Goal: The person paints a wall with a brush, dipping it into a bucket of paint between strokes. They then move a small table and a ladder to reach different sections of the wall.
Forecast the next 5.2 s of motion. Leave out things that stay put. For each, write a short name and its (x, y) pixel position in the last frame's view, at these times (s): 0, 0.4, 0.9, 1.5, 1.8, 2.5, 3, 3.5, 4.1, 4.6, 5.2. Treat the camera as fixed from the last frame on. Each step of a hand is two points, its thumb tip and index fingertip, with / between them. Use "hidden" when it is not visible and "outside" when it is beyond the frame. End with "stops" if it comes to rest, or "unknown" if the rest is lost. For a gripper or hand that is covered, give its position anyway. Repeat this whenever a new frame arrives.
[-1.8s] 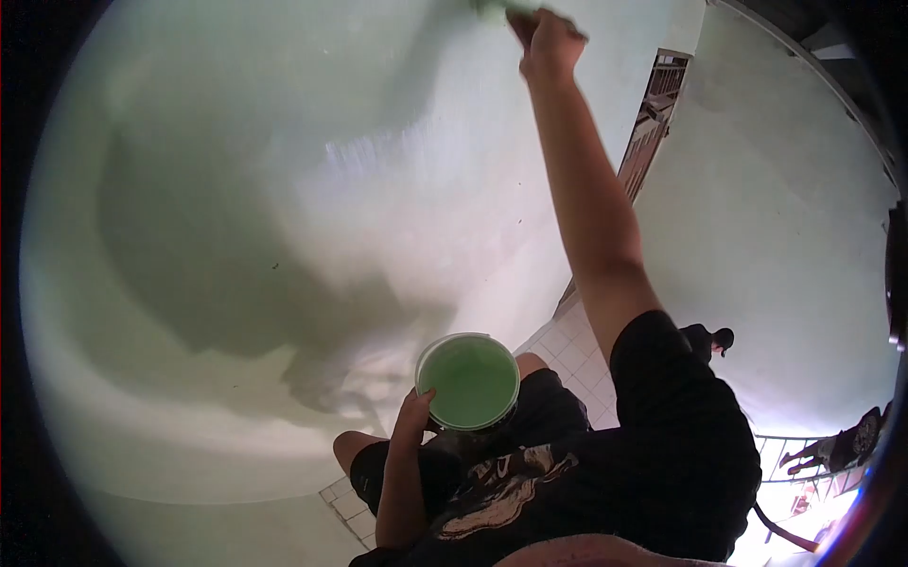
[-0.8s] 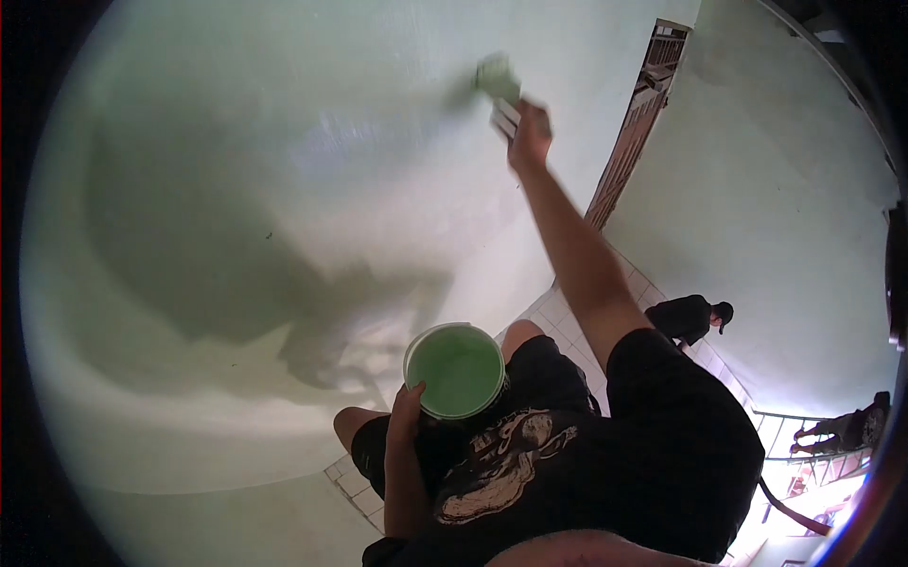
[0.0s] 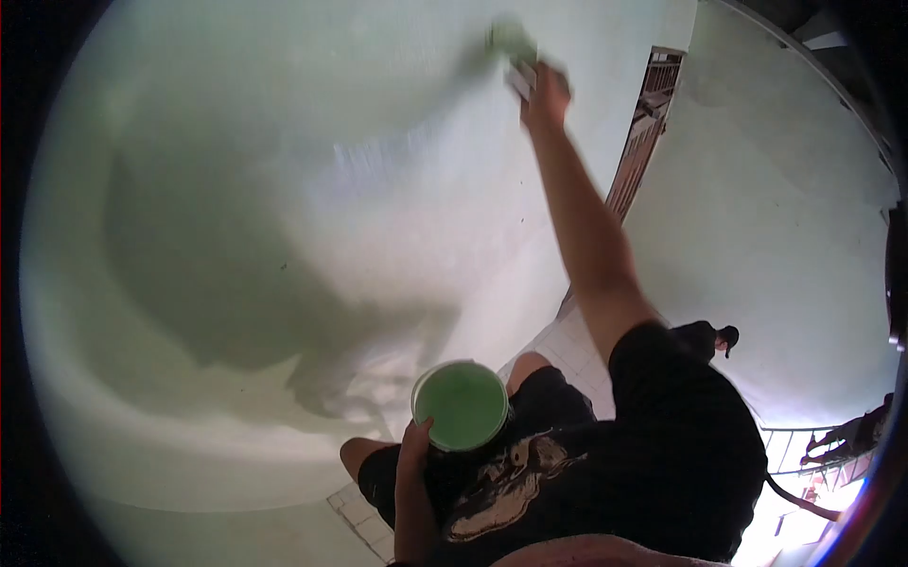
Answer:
paintbrush with green paint: (522, 52) (500, 123) (500, 17) outside outside outside (495, 208) (489, 172) (481, 126) (505, 16) (451, 339)
bucket of green paint: (460, 405) (459, 404) (458, 401) hidden hidden hidden (459, 402) (455, 399) (454, 400) (443, 408) (429, 415)
right hand: (540, 66)/(538, 62) (526, 123)/(523, 125) (525, 33)/(523, 31) outside outside outside (511, 199)/(511, 200) outside (507, 126)/(503, 127) (463, 16)/(453, 10) (454, 311)/(458, 317)

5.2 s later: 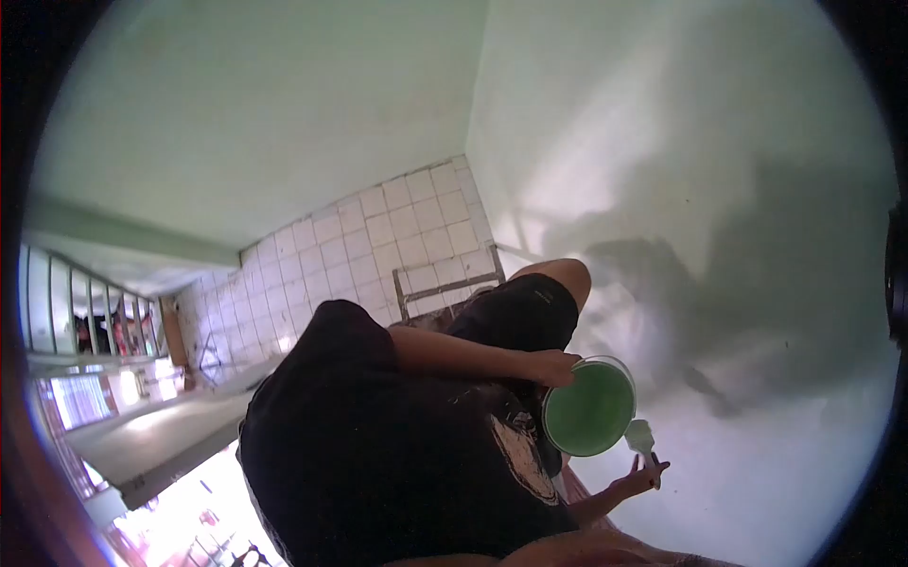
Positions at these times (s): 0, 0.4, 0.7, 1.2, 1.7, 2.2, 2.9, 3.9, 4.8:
paintbrush with green paint: (641, 441) (636, 414) (623, 380) (634, 393) (635, 415) (629, 462) (636, 500) (596, 507) (598, 500)
bucket of green paint: (587, 405) (586, 409) (582, 414) (582, 421) (580, 426) (578, 448) (596, 464) (592, 457) (602, 449)
left hand: (576, 377)/(578, 369) (572, 382)/(582, 366) (569, 391)/(595, 364) (574, 396)/(595, 375) (575, 415)/(596, 383) (571, 445)/(603, 415) (565, 411)/(571, 389) (552, 416)/(542, 401) (543, 361)/(538, 349)
right hand: (670, 465)/(657, 455) (660, 391)/(653, 386) (624, 382)/(627, 375) (619, 392)/(625, 386) (627, 413)/(631, 418) (619, 453)/(625, 462) (633, 480)/(631, 492) stops

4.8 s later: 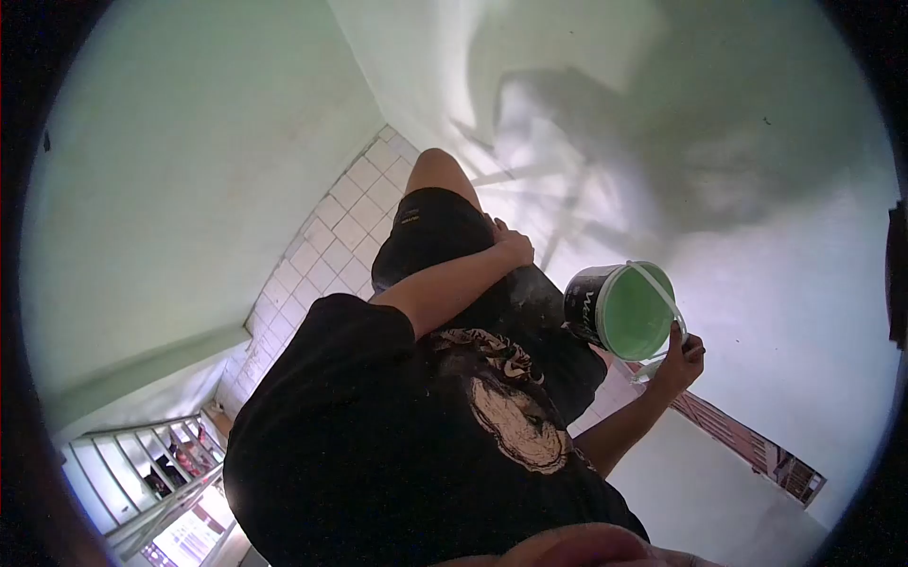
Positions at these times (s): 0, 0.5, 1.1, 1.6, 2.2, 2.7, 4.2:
paintbrush with green paint: (650, 371) (651, 368) (658, 363) (644, 346) (637, 337) (652, 337) (668, 250)
bucket of green paint: (624, 310) (623, 312) (625, 310) (584, 320) (589, 320) (603, 324) (555, 375)
left hand: (528, 254)/(518, 246) (531, 261)/(520, 251) (545, 235)/(531, 232) (580, 248)/(578, 259) (577, 246)/(577, 251) (650, 332)/(623, 327) (633, 248)/(622, 262)
right hand: (675, 324)/(676, 346) (676, 324)/(678, 344) (672, 327)/(678, 340) (617, 333)/(629, 334) (626, 330)/(630, 330) (634, 335)/(641, 323) (596, 385)/(610, 380)

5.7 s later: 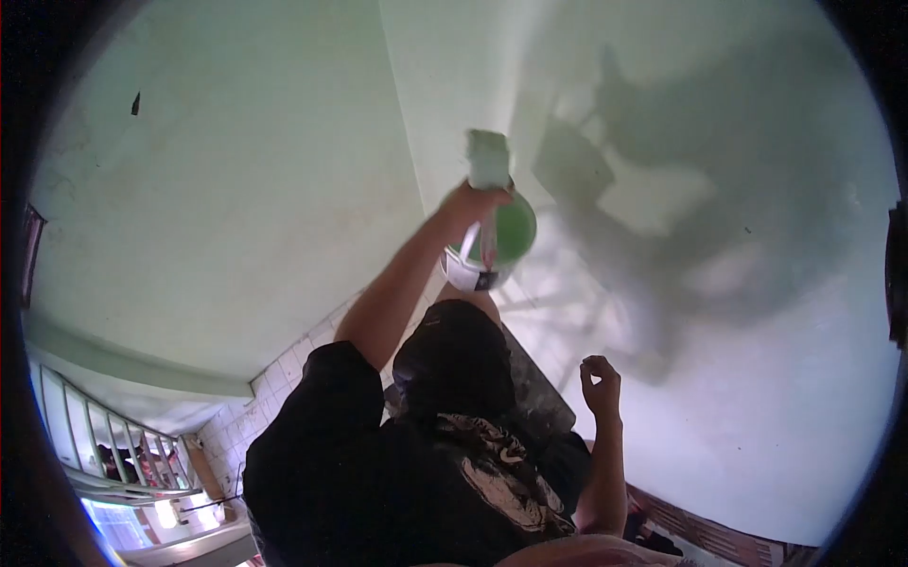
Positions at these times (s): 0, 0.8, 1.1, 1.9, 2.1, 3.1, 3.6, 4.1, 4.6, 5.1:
paintbrush with green paint: (490, 170) (446, 146) (440, 144) (492, 270) (491, 286) (511, 319) (512, 316) (511, 317) (507, 319) (500, 316)
bucket of green paint: (492, 238) (473, 232) (472, 229) (477, 271) (474, 285) (488, 317) (488, 310) (495, 314) (486, 309) (488, 311)
left hand: (508, 197)/(510, 186) (474, 164)/(473, 149) (466, 165)/(467, 149) (483, 281)/(492, 265) (484, 294)/(493, 281) (496, 328)/(502, 313) (497, 326)/(503, 312) (501, 326)/(503, 310) (497, 324)/(503, 310) (489, 322)/(494, 306)
right hand: (586, 366)/(587, 364) (549, 378)/(552, 387) (533, 388)/(537, 397) (530, 382)/(538, 389) (529, 383)/(537, 390) (529, 379)/(535, 389) (529, 377)/(537, 389) (529, 381)/(538, 389) (529, 381)/(539, 389) (522, 378)/(536, 388)

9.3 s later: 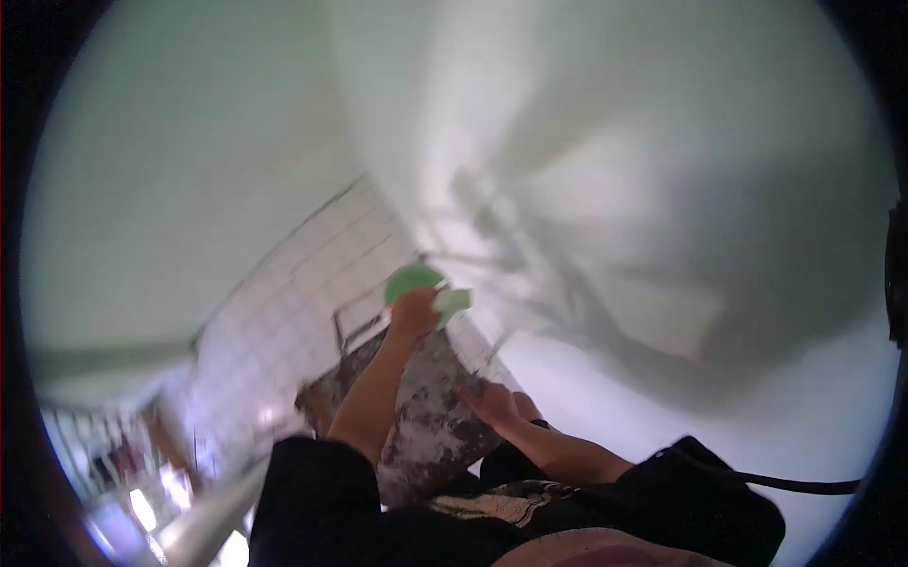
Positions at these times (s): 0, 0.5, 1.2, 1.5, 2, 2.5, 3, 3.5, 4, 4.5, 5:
paintbrush with green paint: (448, 301) (447, 292) (439, 287) (430, 272) (427, 256) (411, 270) (366, 295) (339, 302) (346, 314) (352, 321) (356, 322)
bucket of green paint: (416, 291) (425, 303) (427, 303) (429, 295) (432, 291) (433, 293) (392, 300) (352, 307) (345, 310) (351, 320) (340, 324)
left hand: (435, 310)/(433, 298) (433, 302)/(431, 296) (432, 298)/(432, 281) (425, 290)/(417, 274) (422, 278)/(406, 262) (415, 279)/(401, 262) (397, 306)/(386, 293) (342, 313)/(332, 308) (349, 319)/(337, 313) (359, 331)/(346, 323) (355, 336)/(342, 323)
right hand: (459, 389)/(477, 387) (462, 390)/(485, 380) (464, 398)/(486, 385) (468, 406)/(489, 391) (467, 387)/(486, 377) (469, 390)/(486, 379) (462, 385)/(483, 376) (464, 389)/(479, 384) (462, 381)/(472, 390) (467, 392)/(472, 396) (452, 330)/(462, 338)

